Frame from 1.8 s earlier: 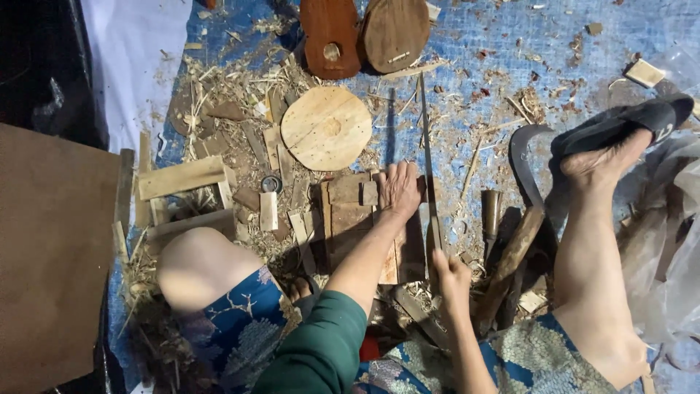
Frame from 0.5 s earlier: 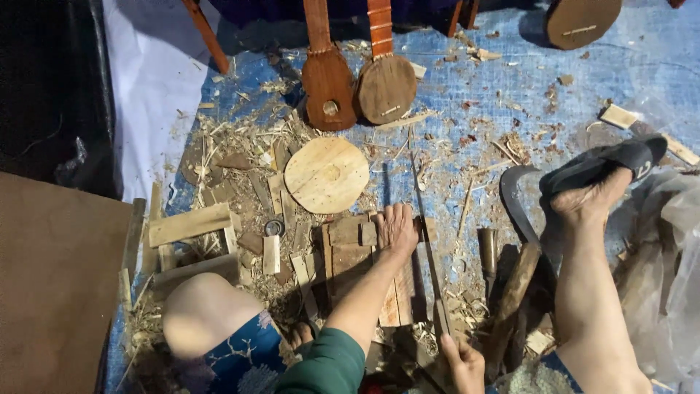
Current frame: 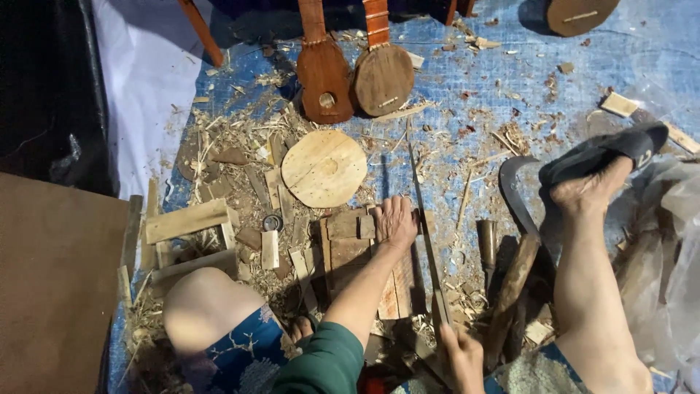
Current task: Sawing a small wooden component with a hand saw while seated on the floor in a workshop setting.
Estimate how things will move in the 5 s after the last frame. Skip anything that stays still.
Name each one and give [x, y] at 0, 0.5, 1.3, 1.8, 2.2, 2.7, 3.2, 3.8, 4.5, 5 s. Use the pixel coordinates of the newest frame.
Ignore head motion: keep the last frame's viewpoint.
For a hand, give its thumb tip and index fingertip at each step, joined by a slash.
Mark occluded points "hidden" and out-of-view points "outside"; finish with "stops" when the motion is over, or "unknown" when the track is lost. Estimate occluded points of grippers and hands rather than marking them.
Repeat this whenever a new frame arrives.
hand saw with wooden handle: [430, 254] [430, 250] [429, 244] [431, 247] [431, 236] [432, 247] [433, 251] [430, 227] [425, 217] [436, 261]
right hand: [444, 324]/[440, 341] [441, 323]/[438, 337] [443, 314]/[442, 334] [444, 315]/[442, 337] [443, 303]/[441, 324] [442, 314]/[437, 334] [445, 319]/[442, 325] [442, 294]/[442, 319] [440, 284]/[440, 305] [455, 346]/[455, 346]

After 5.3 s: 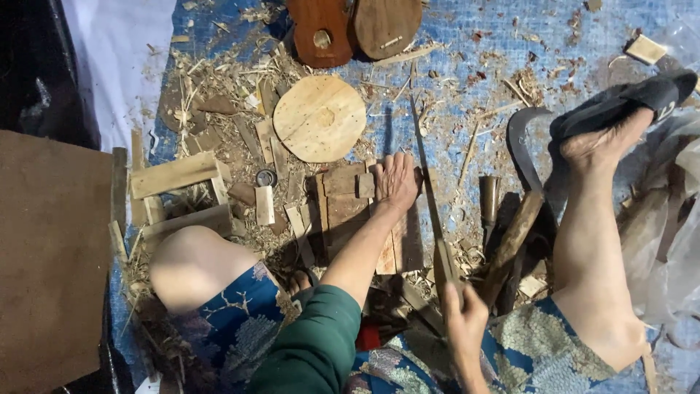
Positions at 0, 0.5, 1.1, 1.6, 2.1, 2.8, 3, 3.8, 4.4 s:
hand saw with wooden handle: [432, 208] [433, 206] [427, 179] [427, 176] [425, 179] [434, 219] [433, 220] [432, 206] [427, 171]
right hand: [447, 286]/[444, 292] [447, 278]/[446, 293] [437, 252]/[445, 260] [436, 246]/[436, 257] [435, 250]/[435, 257] [446, 293]/[443, 293] [442, 295]/[438, 295] [438, 273]/[440, 283] [436, 241]/[432, 252]

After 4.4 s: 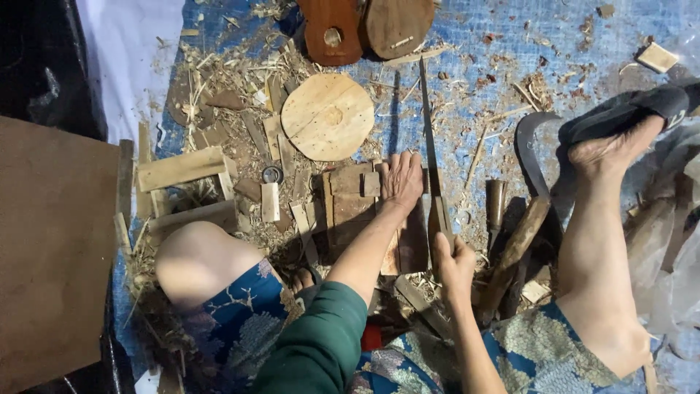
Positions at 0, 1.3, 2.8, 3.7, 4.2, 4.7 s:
hand saw with wooden handle: [433, 173] [441, 225] [437, 191] [441, 219] stops
right hand: [441, 243]/[437, 254] [451, 302]/[445, 305] [445, 260]/[438, 277] [452, 292]/[444, 300] [444, 305]/[449, 295] [464, 297]/[452, 298]

